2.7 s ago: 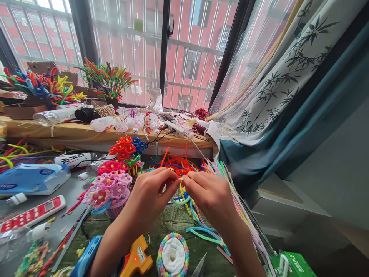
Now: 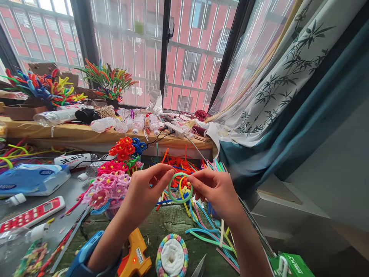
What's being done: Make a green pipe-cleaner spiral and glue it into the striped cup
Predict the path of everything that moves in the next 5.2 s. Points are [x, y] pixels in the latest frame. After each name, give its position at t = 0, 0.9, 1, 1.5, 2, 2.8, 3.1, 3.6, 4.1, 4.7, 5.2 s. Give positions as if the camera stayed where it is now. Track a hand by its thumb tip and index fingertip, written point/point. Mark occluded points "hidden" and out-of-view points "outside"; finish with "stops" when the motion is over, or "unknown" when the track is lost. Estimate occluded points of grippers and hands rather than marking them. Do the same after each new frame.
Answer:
left hand: [174, 174]/[175, 177] [181, 180]/[179, 184] [181, 180]/[179, 185] [180, 178]/[179, 185] [179, 177]/[183, 182] [181, 178]/[180, 182] [181, 180]/[180, 184] [178, 177]/[180, 179] [179, 177]/[178, 183] [178, 176]/[178, 179] [178, 177]/[181, 175]
right hand: [187, 178]/[187, 186] [185, 178]/[184, 175] [185, 178]/[184, 175] [184, 178]/[185, 176] [187, 176]/[186, 178] [188, 178]/[186, 178] [185, 177]/[183, 177] [186, 180]/[184, 180] [186, 179]/[183, 184] [190, 176]/[187, 182] [182, 182]/[184, 188]

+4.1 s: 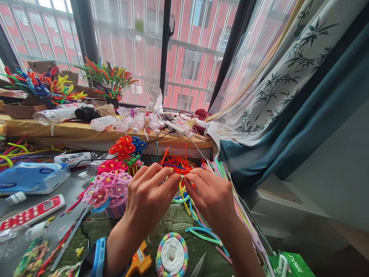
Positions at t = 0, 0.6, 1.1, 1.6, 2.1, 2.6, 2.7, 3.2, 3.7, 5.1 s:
left hand: [179, 176]/[179, 182] [179, 175]/[178, 178] [179, 176]/[182, 174] [180, 177]/[183, 175] [180, 178]/[183, 177] [177, 175]/[179, 171] [177, 176]/[180, 172] [178, 177]/[180, 174] [178, 177]/[178, 180] [174, 175]/[177, 176]

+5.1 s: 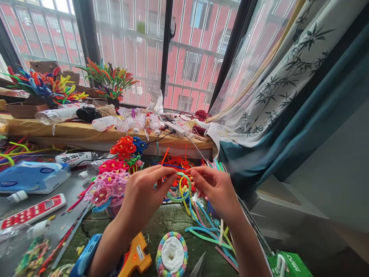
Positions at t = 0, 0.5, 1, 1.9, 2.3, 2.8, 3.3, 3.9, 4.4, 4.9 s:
light green pipe-cleaner ring: [179, 187] [180, 189] [181, 188] [179, 185] [180, 178] [178, 179] [178, 182] [176, 250] stops
left hand: [174, 175]/[178, 176] [179, 177]/[181, 175] [179, 177]/[183, 178] [176, 174]/[178, 177] [172, 167]/[172, 173] [179, 174]/[173, 186] [176, 176]/[175, 177] [173, 237]/[171, 242] [169, 244]/[170, 237] [170, 259]/[174, 239]
right hand: [189, 173]/[186, 179] [187, 178]/[183, 181] [188, 178]/[182, 180] [189, 174]/[187, 182] [188, 179]/[186, 183] [190, 179]/[187, 183] [189, 177]/[185, 182] [188, 261]/[186, 241] [188, 266]/[190, 235] [189, 263]/[183, 241]

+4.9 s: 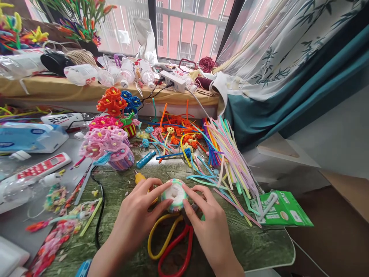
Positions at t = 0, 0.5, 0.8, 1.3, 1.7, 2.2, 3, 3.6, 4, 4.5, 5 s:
green pipe-cleaner spiral disc: [205, 217] [205, 217] [205, 217] [207, 220] [208, 221] [210, 224] [191, 199] [181, 192] [182, 194] [206, 192] [208, 206]
left hand: [169, 199]/[172, 185] [165, 197]/[168, 189] [166, 196]/[169, 191] [168, 190]/[167, 188] [169, 182]/[167, 187] [167, 189]/[164, 190] [170, 182]/[169, 183] [171, 187]/[171, 188] [173, 191]/[172, 191] [170, 185]/[169, 188] [172, 185]/[169, 186]
right hand: [186, 200]/[181, 186] [187, 200]/[183, 190] [186, 199]/[182, 193] [187, 198]/[185, 190] [191, 194]/[188, 187] [207, 223]/[212, 217] [189, 201]/[194, 189] [175, 198]/[189, 187] [190, 193]/[192, 190] [215, 187]/[215, 188] [213, 194]/[211, 196]

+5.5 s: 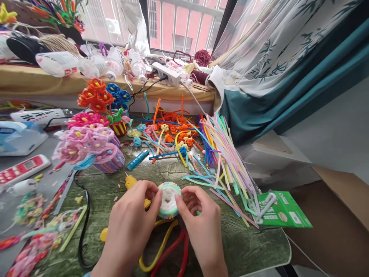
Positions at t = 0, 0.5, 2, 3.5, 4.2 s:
light green pipe-cleaner ring: [168, 198] [201, 190] [195, 186] stops
left hand: [160, 192]/[157, 198] [127, 219]/[125, 202] [160, 208]/[163, 191] [168, 202]/[170, 203] [164, 205]/[170, 211]
right hand: [176, 195]/[178, 198] [206, 188]/[208, 192] [172, 215]/[167, 189] [165, 223]/[174, 181] [165, 217]/[170, 180]

